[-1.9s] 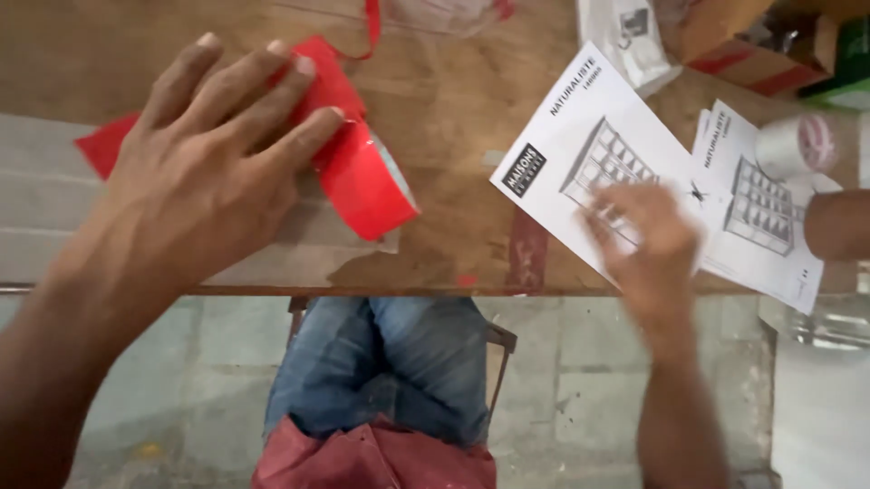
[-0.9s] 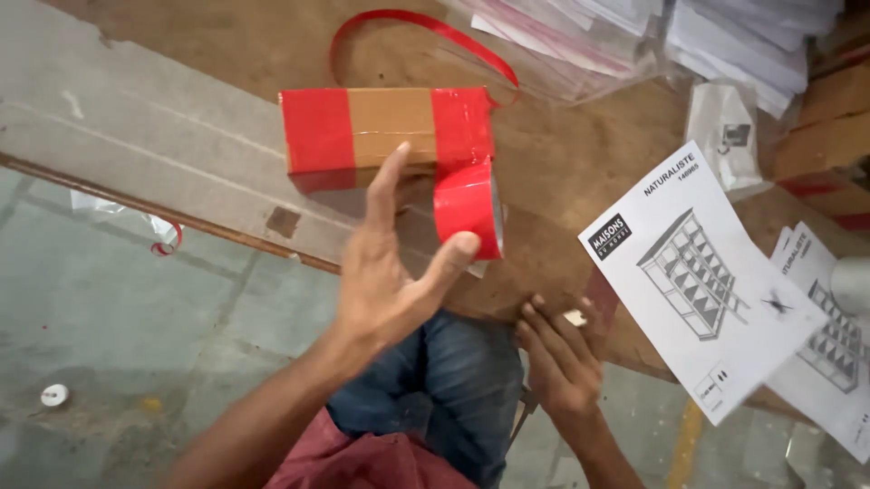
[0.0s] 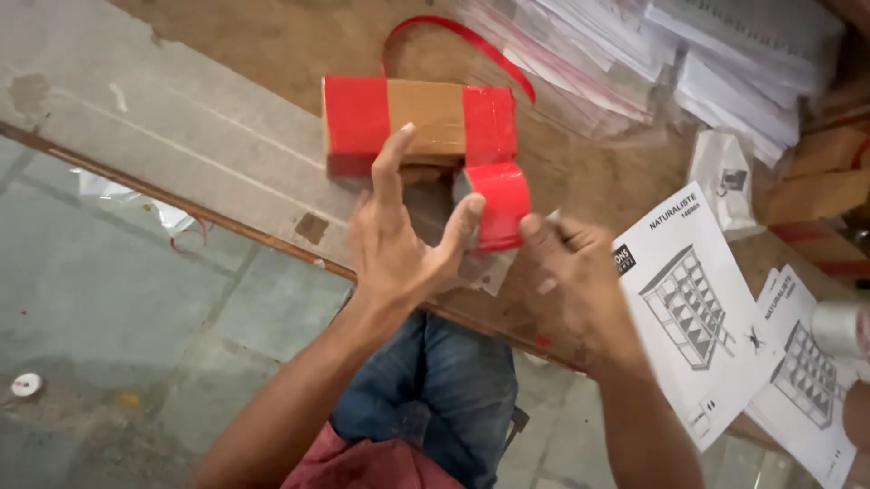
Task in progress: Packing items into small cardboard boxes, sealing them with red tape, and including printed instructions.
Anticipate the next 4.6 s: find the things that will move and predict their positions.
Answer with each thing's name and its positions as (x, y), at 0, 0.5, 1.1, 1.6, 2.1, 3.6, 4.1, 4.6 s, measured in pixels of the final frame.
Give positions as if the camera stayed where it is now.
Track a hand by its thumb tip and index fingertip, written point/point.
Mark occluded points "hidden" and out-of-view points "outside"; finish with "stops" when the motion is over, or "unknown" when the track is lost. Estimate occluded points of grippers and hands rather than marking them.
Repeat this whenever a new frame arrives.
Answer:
small cardboard box with red tape and ribbon: (419, 125) (448, 108) (447, 98) (450, 100) (455, 98) (458, 104) stops
red tape roll: (492, 206) (487, 213) (481, 203) (473, 204) (467, 203) (465, 220) (470, 231) (474, 245)
metal cutter blade: (553, 219) (534, 190) (507, 149) (489, 147) (489, 150) (530, 140) (551, 221) (549, 222)
left hand: (480, 200)/(406, 123) (491, 207)/(461, 127) (488, 207)/(444, 100) (489, 212)/(445, 106) (483, 207)/(451, 111) (473, 214)/(472, 171) (471, 223)/(472, 182) (481, 241)/(480, 200)
right hand: (530, 217)/(529, 246) (553, 234)/(524, 239) (528, 168)/(520, 136) (509, 164)/(495, 139) (508, 165)/(495, 138) (528, 150)/(518, 123) (548, 213)/(564, 188) (504, 206)/(501, 199)

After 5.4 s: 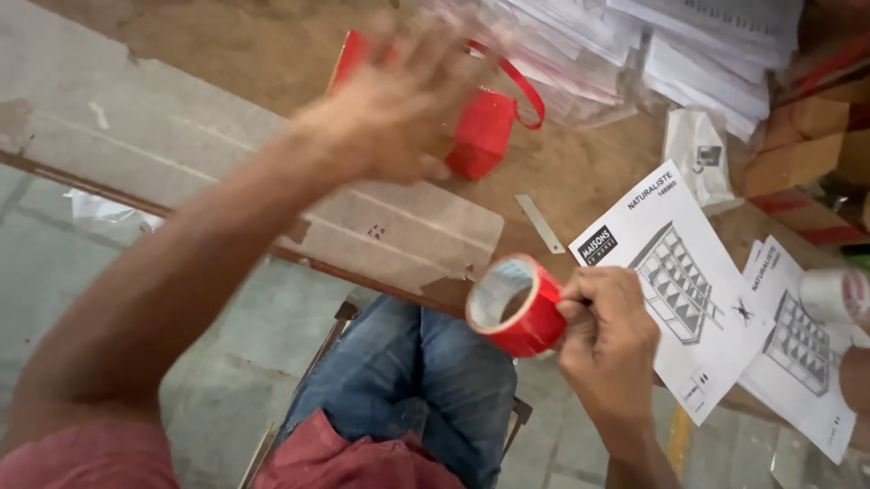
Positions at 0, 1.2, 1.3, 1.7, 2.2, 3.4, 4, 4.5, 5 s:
small cardboard box with red tape and ribbon: (428, 106) (304, 148) (304, 148) (304, 148) (304, 148) (370, 158) (379, 170) (254, 182) (273, 155)
red tape roll: (517, 306) (415, 309) (412, 305) (418, 283) (429, 244) (432, 248) (435, 254) (328, 202) (375, 206)
left hand: (443, 155)/(490, 73) (443, 303)/(443, 255) (431, 294)/(438, 254) (402, 225)/(415, 227) (361, 102)/(379, 131) (383, 231)/(370, 125) (385, 251)/(366, 137) (368, 250)/(252, 153) (375, 231)/(227, 133)
right hand: (569, 297)/(572, 293) (443, 262)/(446, 254) (446, 249)/(447, 243) (417, 345)/(481, 255) (418, 241)/(437, 241) (435, 244)/(455, 248) (452, 235)/(475, 246) (268, 137)/(309, 136) (342, 201)/(367, 125)

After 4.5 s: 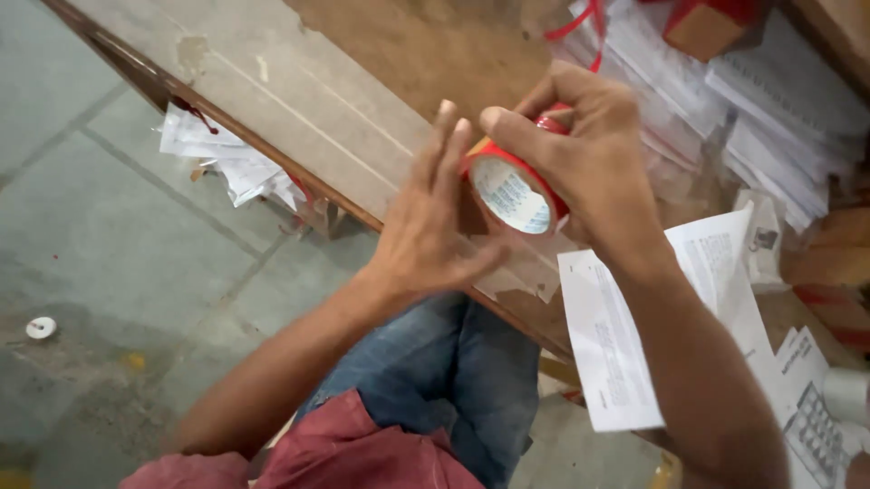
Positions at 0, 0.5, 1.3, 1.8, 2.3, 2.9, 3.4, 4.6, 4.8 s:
small cardboard box with red tape and ribbon: (517, 147) (500, 136) (536, 121) (550, 130) (546, 132) (527, 131) (521, 125) stops
red tape roll: (519, 183) (549, 204) (536, 233) (537, 227) (533, 223) (522, 224) (546, 215) stops
Naturaliste instruction booklet: (680, 319) (680, 319) (680, 319) (726, 327) (783, 339) (771, 327) (757, 328) (754, 314) (754, 314)
left hand: (503, 237)/(457, 128) (500, 224)/(424, 107) (494, 223)/(524, 159) (498, 210)/(527, 163) (489, 200)/(525, 161) (486, 204)/(513, 162) (639, 343)/(718, 304) (654, 372)/(698, 364) (560, 262)/(587, 205)
right hand: (496, 118)/(522, 126) (506, 188)/(555, 131) (498, 223)/(548, 163) (651, 334)/(747, 275) (746, 347)/(769, 336) (768, 391)/outside (746, 389)/(778, 359) (695, 315)/(746, 282) (620, 257)/(657, 211)

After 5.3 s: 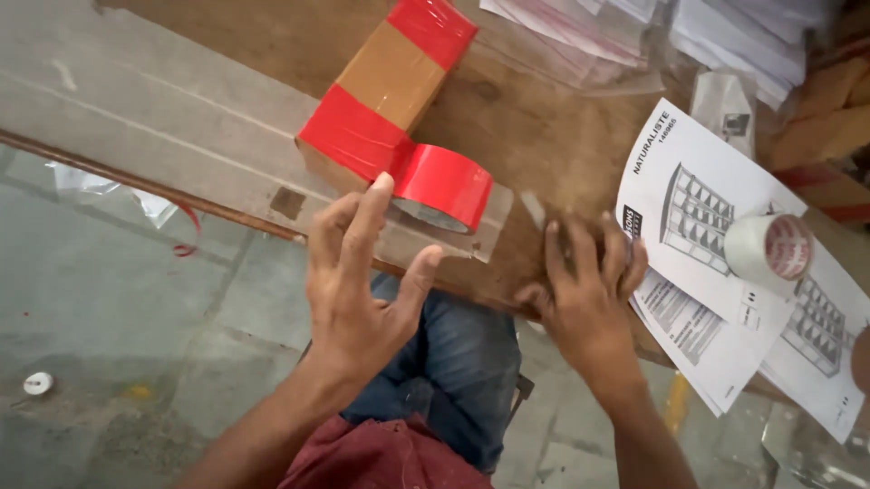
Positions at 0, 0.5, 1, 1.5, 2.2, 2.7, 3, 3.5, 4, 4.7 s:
small cardboard box with red tape and ribbon: (387, 92) (387, 92) (392, 88) (399, 88) (393, 88) (384, 80) (384, 80) (384, 80) (530, 19) hidden
red tape roll: (442, 187) (442, 187) (443, 189) (436, 205) (435, 211) (436, 220) (436, 237) (429, 260) (431, 273) (437, 280)
metal cutter blade: (538, 217) (505, 275) (563, 152) (405, 142) (380, 154) (428, 125) (481, 107) (512, 148) stops
left hand: (436, 250)/(380, 181) (441, 244)/(413, 173) (404, 200)/(393, 161) (388, 195)/(382, 163) (397, 204)/(388, 169) (394, 208)/(387, 173) (394, 218)/(392, 188) (397, 232)/(400, 210) (394, 239)/(404, 219) (414, 232)/(416, 210)
right hand: (521, 289)/(551, 228) (517, 315)/(518, 294) (595, 194)/(592, 184) (449, 152)/(414, 127) (422, 166)/(378, 139) (467, 124)/(434, 113) (522, 118)/(500, 99) (449, 155)/(421, 55) (543, 111)/(574, 26) outside

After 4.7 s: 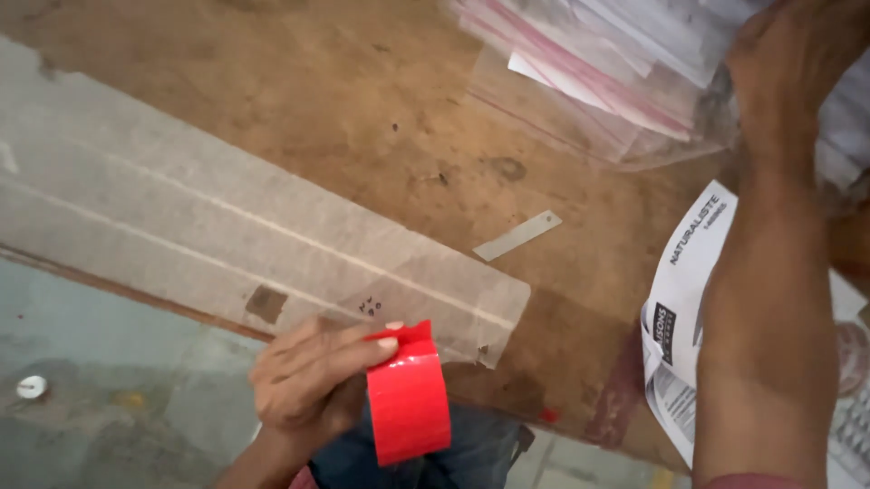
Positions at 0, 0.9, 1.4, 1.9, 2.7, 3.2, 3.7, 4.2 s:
red tape roll: (406, 401) outside (460, 458) (579, 467) outside (575, 485) outside outside
small cardboard box with red tape and ribbon: hidden hidden hidden (227, 24) (255, 166) (255, 166) (268, 139) (389, 306)
left hand: (380, 353)/(380, 336) (349, 412)/(348, 410) (286, 175)/(203, 82) (270, 96)/outside outside/(559, 417) outside/(537, 415) (306, 225)/(245, 112) (352, 328)/(314, 254)
right hand: (772, 46)/outside (396, 421)/(376, 351) (535, 397)/(536, 385) (640, 470)/(646, 462) (613, 439)/(620, 443) (591, 413)/(676, 424) (645, 461)/outside (647, 482)/outside

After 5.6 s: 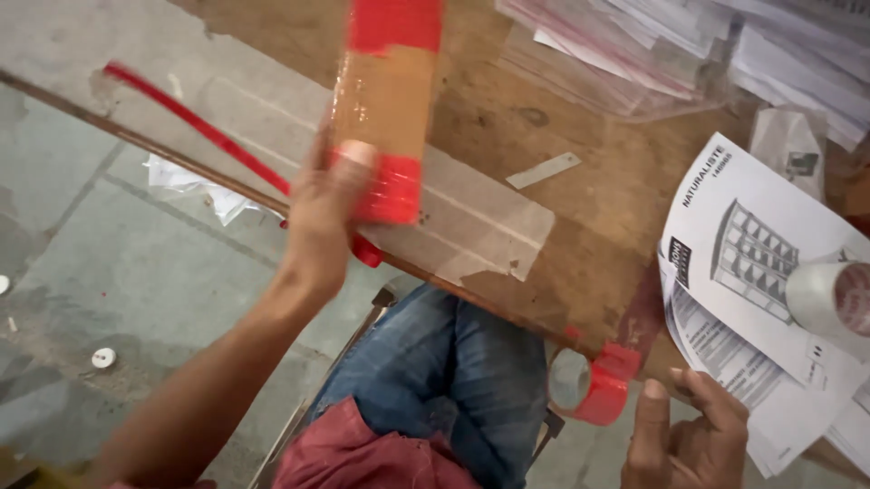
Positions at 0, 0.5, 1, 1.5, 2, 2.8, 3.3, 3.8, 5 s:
metal cutter blade: (542, 170) (542, 170) (542, 170) (542, 170) (542, 170) hidden hidden (534, 298) (541, 308)
small cardboard box with red tape and ribbon: (385, 106) (445, 155) (445, 155) (445, 155) (445, 155) (479, 226) (479, 219) (440, 209) (407, 215)
wider cardboard box with red tape and ribbon: hidden hidden (171, 6) (280, 47) (291, 67) (258, 99) stops
right hand: (649, 392)/(696, 380) (681, 401)/(715, 410) (691, 406)/(711, 412) (701, 429)/(721, 438) (614, 398)/(633, 390) (557, 254)/(549, 176) (569, 295)/(565, 260) (530, 346)/(548, 309) (592, 316)/(580, 289)

